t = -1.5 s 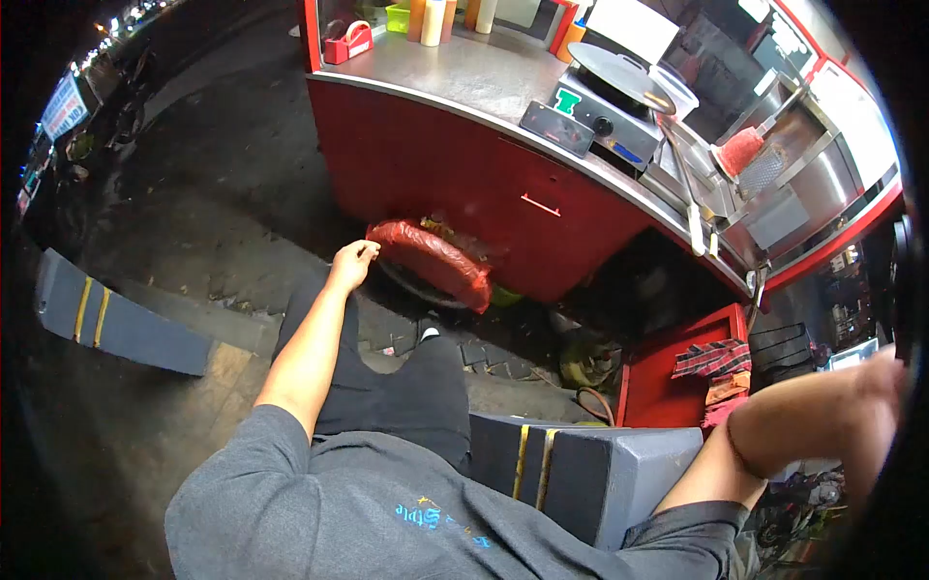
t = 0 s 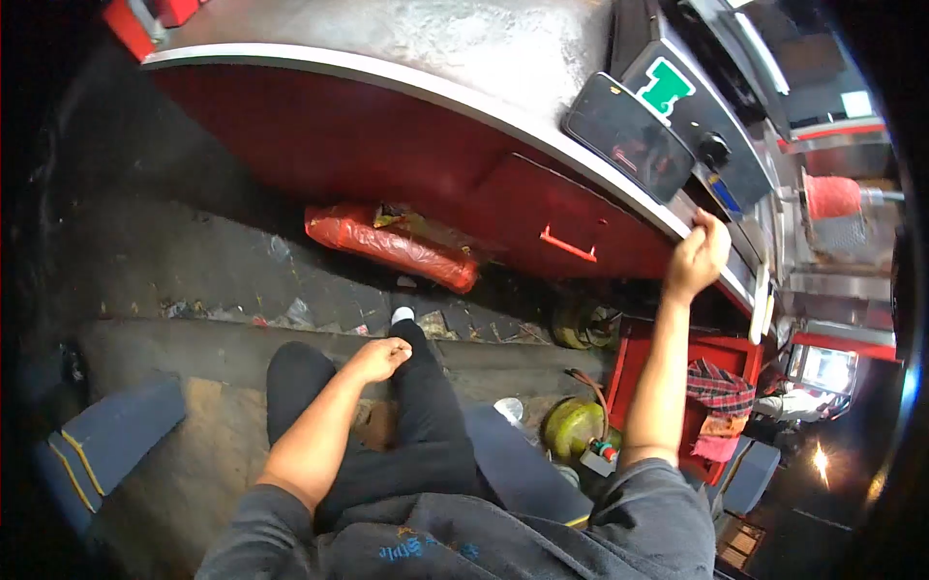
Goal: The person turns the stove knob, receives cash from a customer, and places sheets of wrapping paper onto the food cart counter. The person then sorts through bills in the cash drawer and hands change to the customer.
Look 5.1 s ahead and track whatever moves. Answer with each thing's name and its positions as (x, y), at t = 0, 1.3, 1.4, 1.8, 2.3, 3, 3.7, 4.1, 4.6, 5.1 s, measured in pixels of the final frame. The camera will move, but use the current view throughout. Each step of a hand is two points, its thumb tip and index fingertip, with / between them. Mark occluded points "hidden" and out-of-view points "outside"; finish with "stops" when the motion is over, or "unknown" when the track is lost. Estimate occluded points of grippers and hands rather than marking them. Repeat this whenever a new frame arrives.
black smartphone: (627, 136) (627, 136) (627, 136) (627, 136) (627, 136) (627, 136) (630, 148) (625, 151) (626, 170) (637, 257)
cash drawer with red handle: (566, 239) (566, 239) (566, 239) (566, 239) (566, 239) (572, 246) (564, 244) (571, 241) (554, 250) (533, 250)
left hand: (408, 352)/(407, 348) (537, 432)/(538, 431) (539, 431)/(540, 430) (562, 405)/(555, 401) (594, 367)/(583, 360) (580, 279)/(592, 246) (559, 286)/(571, 252) (544, 292)/(567, 250) (534, 344)/(551, 306) (523, 339)/(518, 335)
right hand: (703, 228)/(700, 214) (698, 248)/(703, 235) (700, 249)/(706, 237) (698, 243)/(704, 234) (698, 240)/(701, 225) (653, 217)/(728, 179) (639, 224)/(712, 155) (639, 222)/(692, 150) (647, 240)/(680, 186) (686, 297)/(651, 309)

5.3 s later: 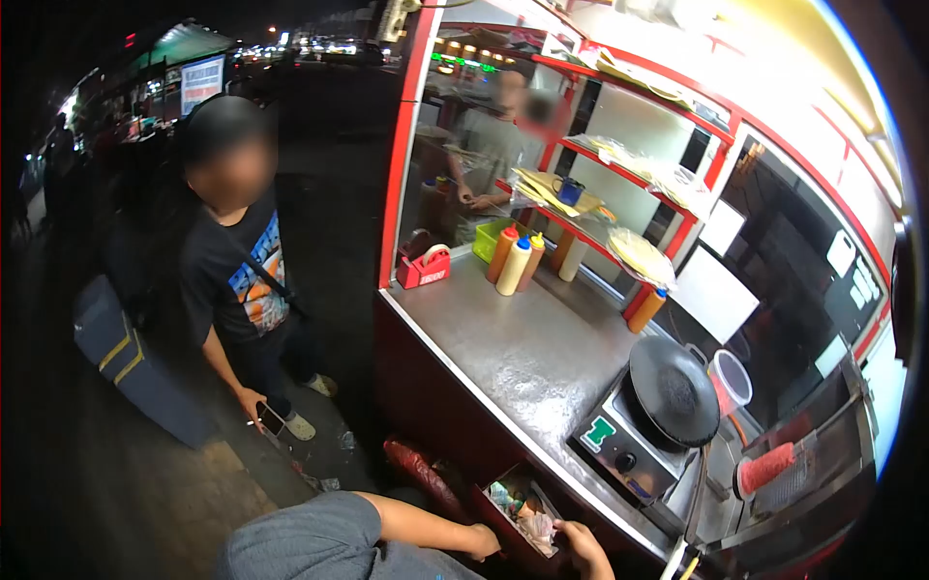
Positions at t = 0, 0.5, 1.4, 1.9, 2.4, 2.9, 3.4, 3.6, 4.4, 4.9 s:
black smartphone: (546, 507) (516, 505) (516, 503) hidden hidden hidden hidden hidden hidden hidden
cash drawer with red handle: (520, 516) (517, 519) (515, 516) (542, 514) (545, 514) (538, 506) stops
left hand: (478, 563)/(485, 551) (477, 561)/(477, 550) (497, 556)/(496, 546) (529, 537)/(521, 528) (542, 526)/(541, 520) (538, 401)/(527, 403) stops
right hand: (556, 525)/(550, 531) (515, 528)/(539, 510) (535, 511)/(545, 507) (622, 473)/(631, 474) (619, 466)/(632, 462) (621, 467)/(632, 445) (618, 469)/(634, 460) (626, 474)/(639, 464) (630, 485)/(637, 478) (625, 470)/(632, 456)

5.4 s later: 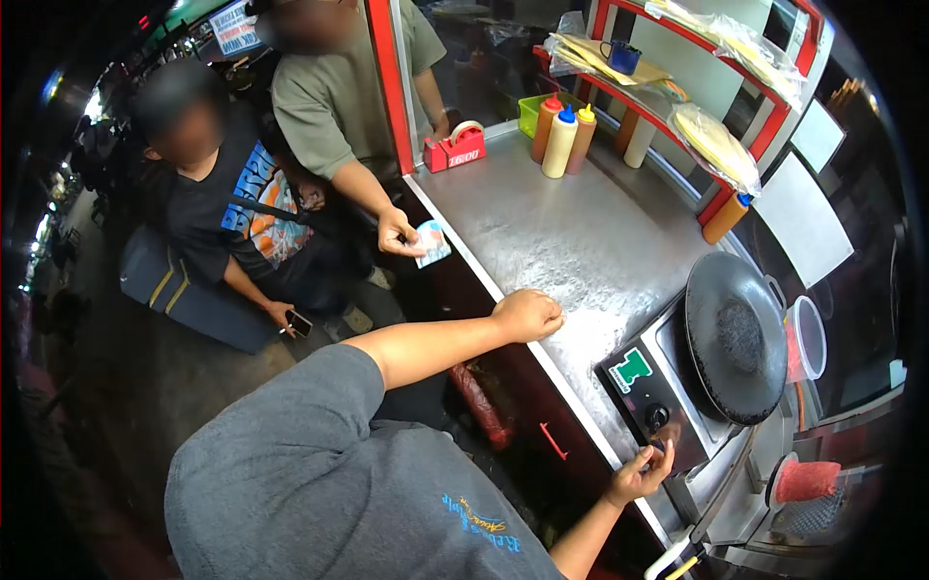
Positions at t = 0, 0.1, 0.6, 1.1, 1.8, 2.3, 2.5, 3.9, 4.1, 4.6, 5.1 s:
cash drawer with red handle: (555, 439) (555, 439) (555, 439) (555, 439) (555, 439) (555, 439) (553, 442) (528, 456) stops
blue banknote: (430, 244) (430, 244) (447, 213) (536, 205) (586, 313) (541, 398) (540, 452) hidden hidden hidden hidden
left hand: (563, 320)/(545, 321) (563, 321)/(545, 321) (561, 323)/(546, 324) (559, 321)/(555, 319) (564, 312)/(564, 308) (561, 313)/(566, 306) (567, 314)/(563, 312) (530, 359)/(528, 358) (527, 376)/(524, 373) (534, 412)/(545, 407) (544, 430)/(553, 426)
right hand: (649, 449)/(669, 442) (641, 436)/(650, 427) (447, 241)/(464, 229) (537, 259)/(571, 245) (586, 356)/(604, 349) (539, 428)/(550, 415) (545, 463)/(560, 450) (538, 429)/(538, 425) (518, 413)/(517, 414) (533, 429)/(530, 423) (570, 458)/(575, 457)

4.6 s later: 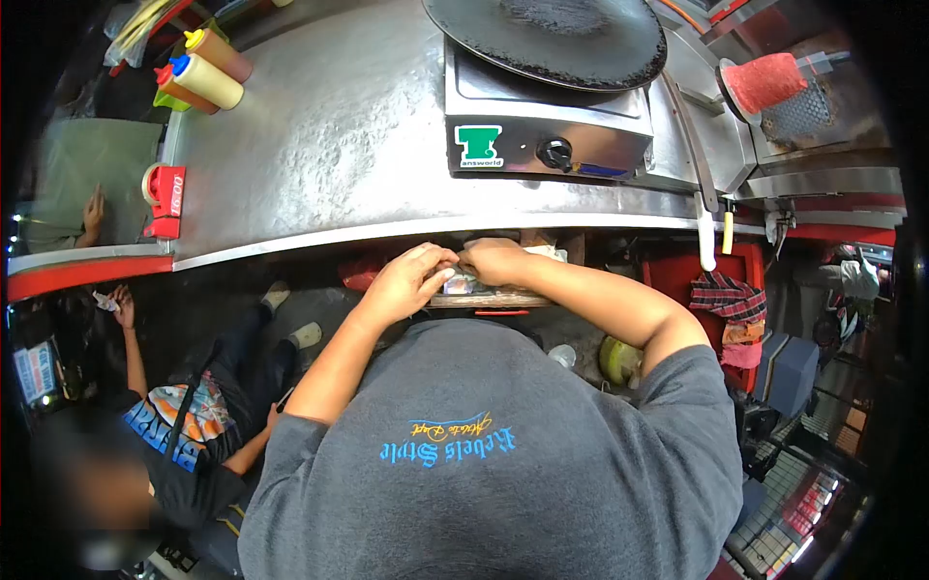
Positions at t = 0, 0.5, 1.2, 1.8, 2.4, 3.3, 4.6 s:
green banknote: hidden (490, 271) (473, 267) (417, 266) (186, 284) (164, 289) (89, 248)
beige banknote: hidden hidden (527, 262) (407, 236) (162, 293) (143, 307) hidden
left hand: (451, 277)/(454, 260) (479, 271)/(482, 256) (469, 247)/(466, 238) (404, 254)/(385, 211) (354, 390)/(372, 353) (328, 377)/(343, 337) (239, 210)/(243, 220)
right hand: (474, 271)/(468, 267) (531, 244)/(534, 236) (544, 265)/(540, 253) (415, 234)/(425, 196) (160, 292)/(165, 259) (146, 303)/(141, 297) (483, 260)/(484, 259)

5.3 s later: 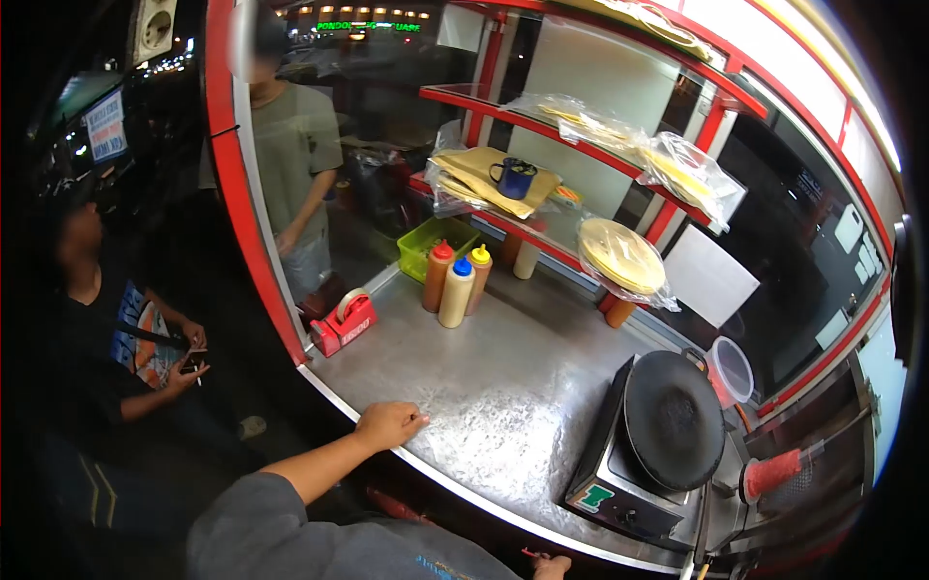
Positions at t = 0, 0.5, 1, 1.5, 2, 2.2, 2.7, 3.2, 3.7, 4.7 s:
blue mug: (515, 178) (515, 178) (570, 210) stops
brown wrapping paper: (493, 181) (493, 181) (493, 181) (503, 176) (502, 167) (517, 168) (475, 434) (477, 431) (428, 350) (410, 380)
white printed wrapping paper: hidden hidden hidden hidden hidden hidden (515, 397) (498, 465) (459, 426) (463, 406)
left hand: (427, 420)/(412, 420) (510, 185)/(488, 153) (584, 220)/(565, 168) (508, 226)/(522, 191) (511, 176)/(513, 170) (490, 165)/(493, 154) (496, 471)/(496, 459) (490, 444)/(491, 442) (350, 339)/(365, 332) (404, 376)/(397, 364)
right hand: (557, 544)/(555, 547) (537, 520)/(545, 518) (527, 499)/(534, 497) (527, 500)/(532, 497) (526, 501)/(530, 498) (526, 503)/(532, 500) (552, 458)/(521, 456) (542, 459)/(520, 456) (511, 440)/(520, 430) (518, 430)/(532, 425)

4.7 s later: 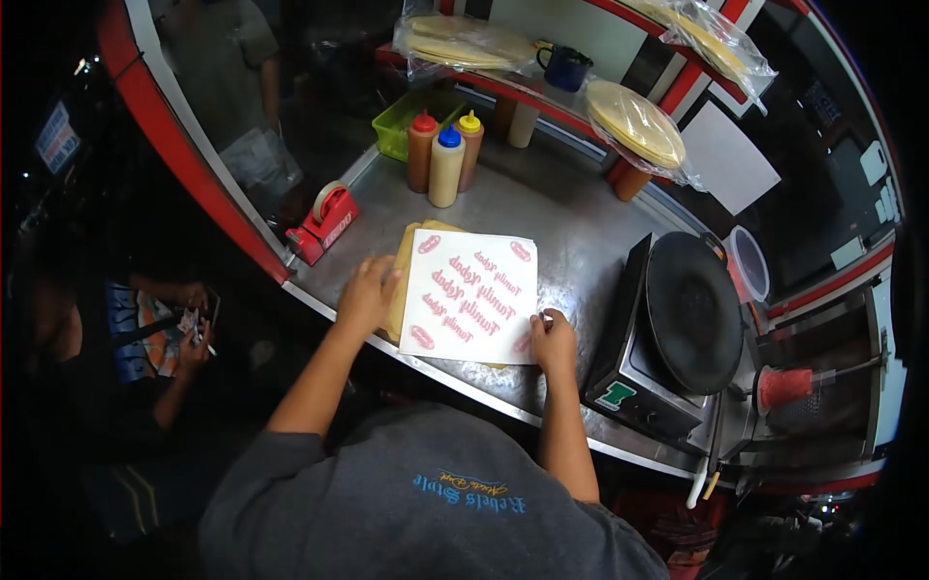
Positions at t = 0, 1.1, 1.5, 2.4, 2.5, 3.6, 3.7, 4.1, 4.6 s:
brown wrapping paper: (406, 283) (422, 250) stops
white printed wrapping paper: (470, 296) (456, 308) (460, 303) (498, 303) stops
crumpled banknotes: hidden (319, 294) (319, 294) (319, 294) (319, 294) (319, 294) (319, 294) (319, 294) (351, 271)
left hand: (399, 277)/(390, 264) (405, 313)/(396, 300) (405, 321)/(392, 303) outside outside outside (301, 579)/outside (340, 342)/(339, 318) (353, 268)/(352, 258)
right hand: (532, 321)/(546, 313) (512, 315)/(526, 307) (500, 311)/(518, 296) (515, 357)/(517, 352) (515, 368)/(516, 365) (512, 371)/(512, 367) (508, 369)/(509, 365) (496, 370)/(496, 366) (491, 371)/(491, 367)

